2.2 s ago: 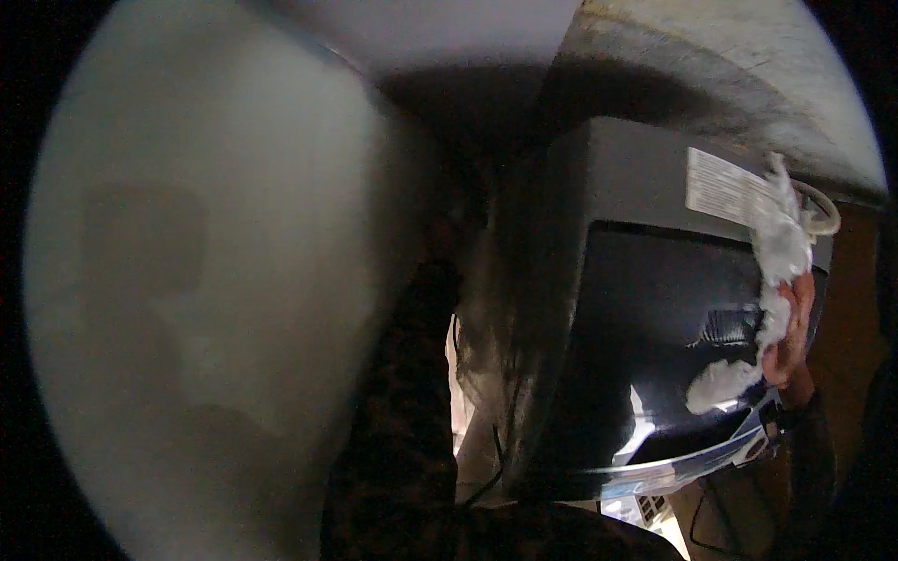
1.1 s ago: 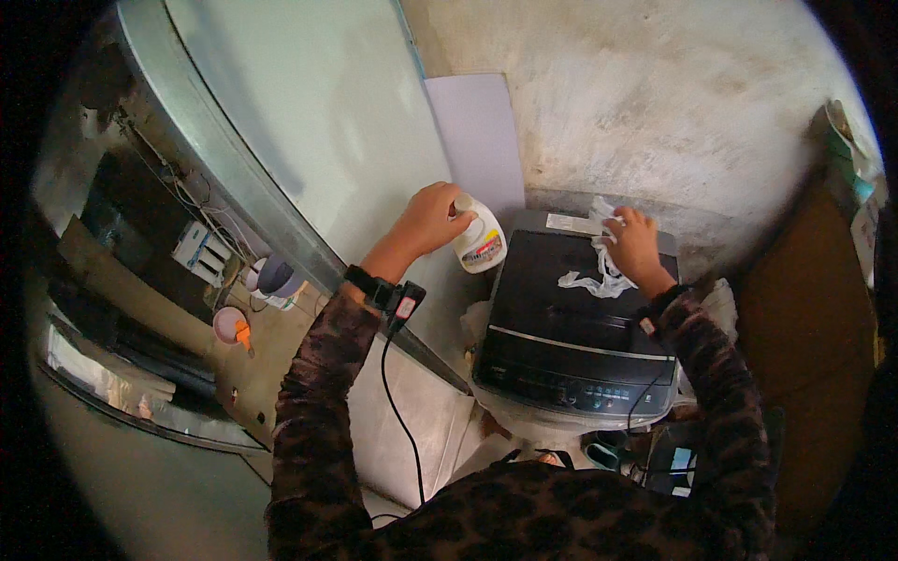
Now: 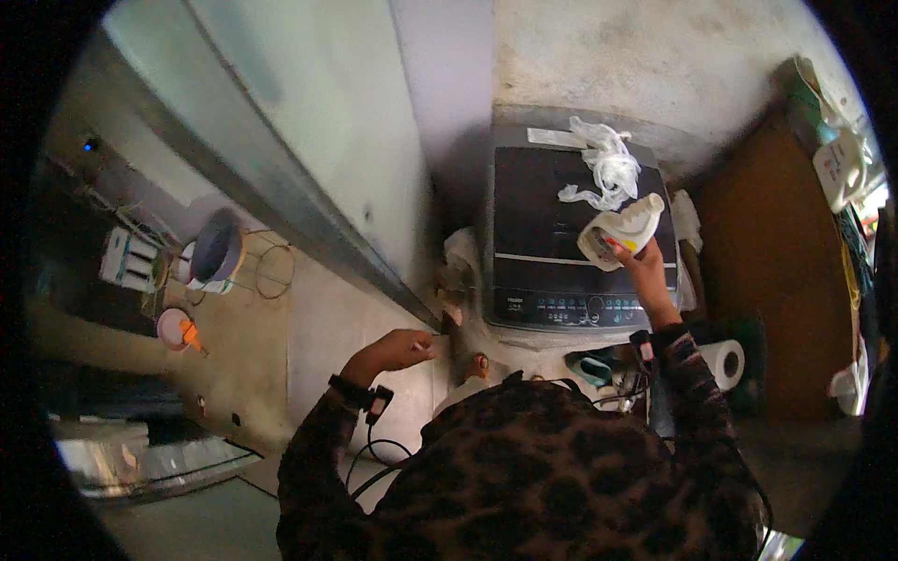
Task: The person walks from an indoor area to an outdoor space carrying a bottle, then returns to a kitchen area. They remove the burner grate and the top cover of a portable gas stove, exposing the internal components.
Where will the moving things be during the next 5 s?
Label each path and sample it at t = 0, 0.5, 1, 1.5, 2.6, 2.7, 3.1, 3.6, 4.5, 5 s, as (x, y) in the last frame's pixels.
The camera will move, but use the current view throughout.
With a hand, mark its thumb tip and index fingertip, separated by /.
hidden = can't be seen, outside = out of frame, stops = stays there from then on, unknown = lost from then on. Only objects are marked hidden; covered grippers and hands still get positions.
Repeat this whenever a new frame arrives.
white plastic cleaner bottle: (619, 234) (607, 247) (576, 311) (667, 398) outside outside outside hidden hidden hidden
left hand: (433, 357)/(431, 342) (471, 330)/(482, 315) (550, 342)/(569, 319) (625, 426)/(643, 406) outside outside outside unknown
right hand: (616, 247)/(624, 225) (609, 260)/(610, 246) (573, 337)/(592, 311) (642, 524)/(645, 520) outside outside outside outside unknown

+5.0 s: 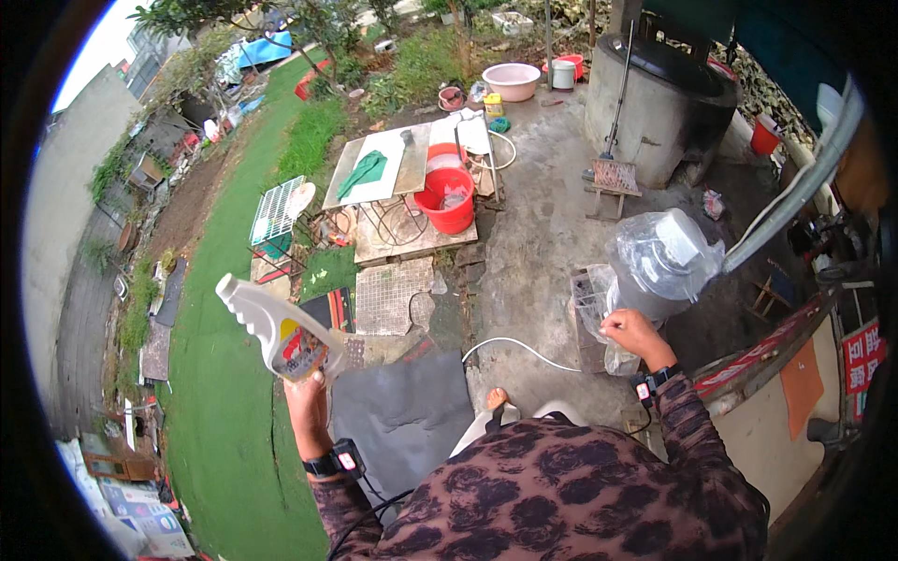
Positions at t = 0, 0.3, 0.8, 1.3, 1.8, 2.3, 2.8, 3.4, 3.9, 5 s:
white plastic cleaner bottle: (283, 332) (321, 204) (353, 97) (391, 54) (427, 27) (426, 20) (421, 15) (418, 11) (421, 12) (426, 15)
left hand: (319, 374)/(299, 338) (348, 235)/(329, 215) (378, 110)/(359, 111) (410, 62)/(395, 65) (444, 32)/(430, 36) (445, 25)/(431, 30) (437, 17)/(423, 24) (431, 16)/(417, 23) (434, 17)/(419, 23) (437, 20)/(425, 27)
right hand: (603, 329)/(609, 329) (593, 267)/(597, 273) (588, 162)/(588, 164) (588, 129)/(589, 133) (597, 109)/(599, 113) (569, 72)/(569, 75) (550, 59)/(552, 62) (526, 61)/(529, 63) stops

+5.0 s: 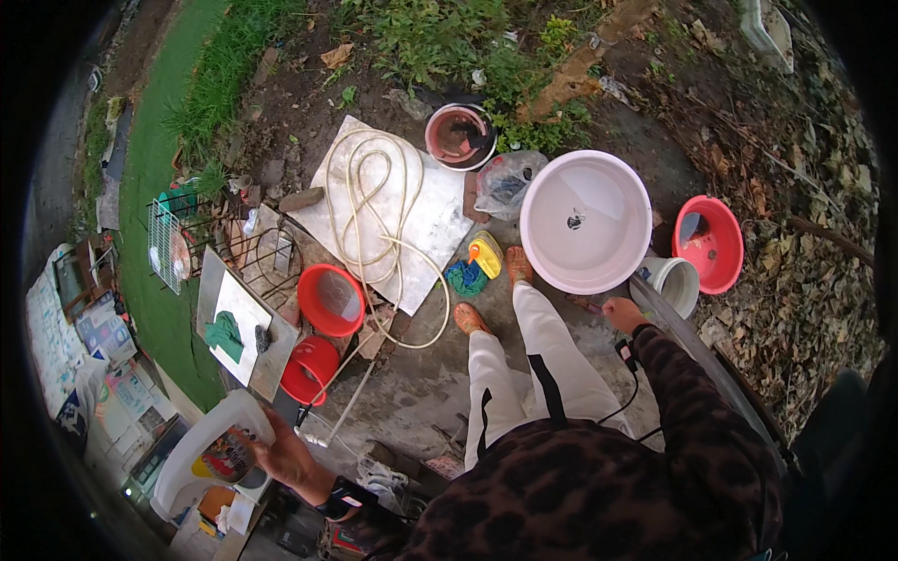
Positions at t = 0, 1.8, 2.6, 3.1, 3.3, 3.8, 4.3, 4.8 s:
white plastic cleaner bottle: (213, 453) (214, 531) outside outside outside outside (313, 558) (253, 530)
left hand: (255, 446)/(226, 418) (244, 532)/(216, 502) outside outside outside outside (316, 553)/(313, 551) (259, 527)/(254, 526)
right hand: (605, 309)/(605, 312) (593, 389)/(593, 387) (528, 363)/(526, 353) (421, 416)/(417, 406) (391, 431)/(389, 422) (341, 450)/(341, 444) (286, 460)/(285, 455) (258, 432)/(259, 426)

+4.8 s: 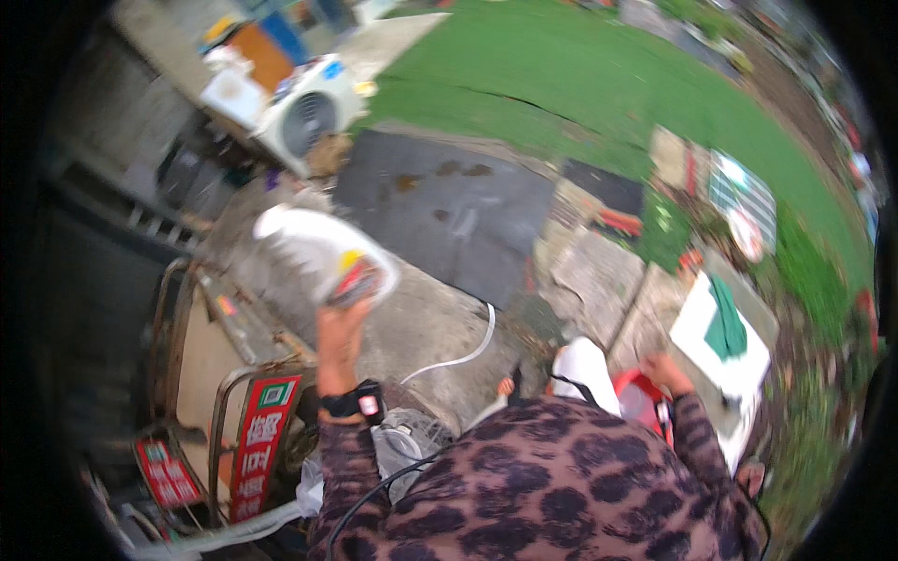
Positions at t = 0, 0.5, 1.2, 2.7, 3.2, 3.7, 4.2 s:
white plastic cleaner bottle: (331, 258) (433, 92) (457, 5) outside outside outside outside
left hand: (368, 304)/(350, 264) (464, 115)/(444, 104) (476, 14)/(462, 13) outside outside outside outside
right hand: (643, 368)/(647, 369) (678, 253)/(679, 255) (645, 135)/(650, 138) outside outside outside outside

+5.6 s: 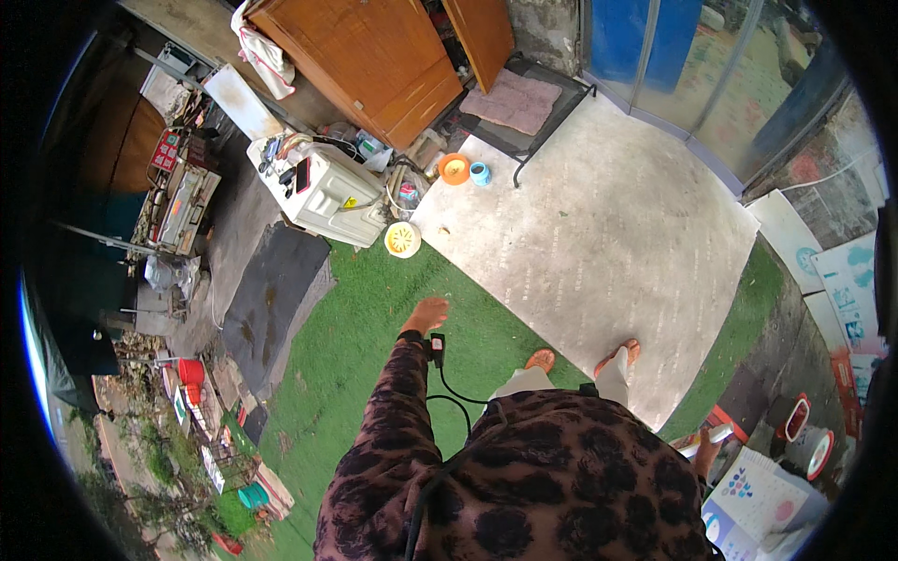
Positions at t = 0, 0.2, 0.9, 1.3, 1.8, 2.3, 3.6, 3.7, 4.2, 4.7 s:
white plastic cleaner bottle: (699, 442) (718, 419) (760, 380) (784, 341) (784, 309) (756, 374) (789, 412) (793, 413) (808, 426) (842, 430)
left hand: (446, 303)/(448, 304) (448, 312)/(449, 315) (524, 289)/(515, 292) (542, 227)/(538, 229) (543, 224)/(541, 228) (587, 153)/(577, 158) (842, 256)/(836, 254) (850, 267)/(844, 266) (871, 331)/(867, 330) unknown
right hand: (704, 428)/(711, 426) (721, 405)/(728, 402) (763, 366)/(769, 362) (774, 331)/(782, 327) (789, 292)/(790, 294) (757, 358)/(763, 368) (792, 399)/(787, 415) (797, 400)/(790, 415) (813, 415)/(806, 429) (845, 424)/(841, 433)

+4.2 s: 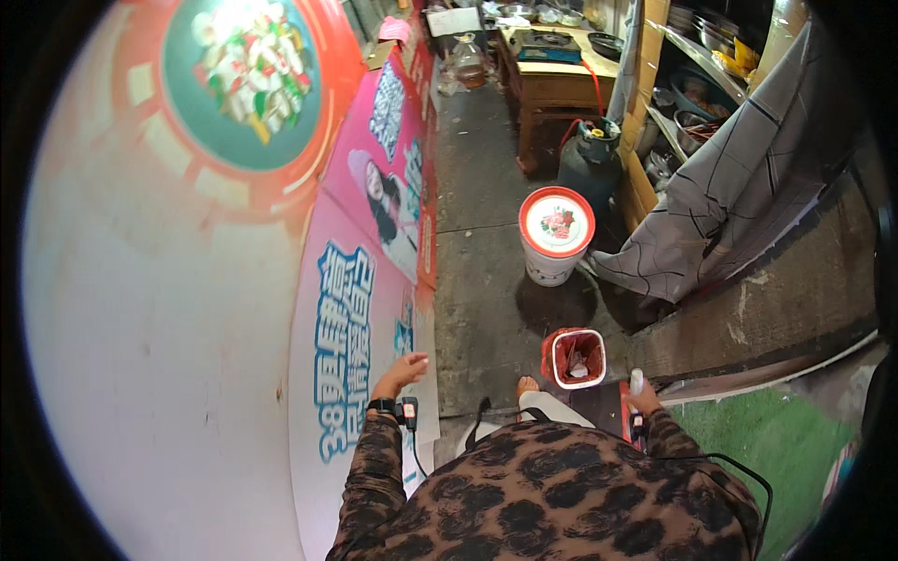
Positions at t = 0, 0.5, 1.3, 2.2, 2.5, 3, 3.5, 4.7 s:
white plastic cleaner bottle: (636, 388) (588, 267) (575, 210) (490, 59) (479, 33) (498, 22) (519, 27) (523, 22)
left hand: (427, 357)/(425, 352) (421, 241)/(422, 244) (424, 133)/(424, 140) (429, 94)/(431, 99) (424, 76)/(425, 82) (436, 62)/(437, 68) (443, 52)/(443, 58) (447, 62)/(447, 68)
right hand: (622, 397)/(635, 381) (576, 270)/(588, 260) (564, 215)/(573, 211) (485, 72)/(487, 67) (475, 44)/(477, 39) (499, 21)/(506, 21) (521, 25)/(528, 25) (482, 48)/(485, 50)

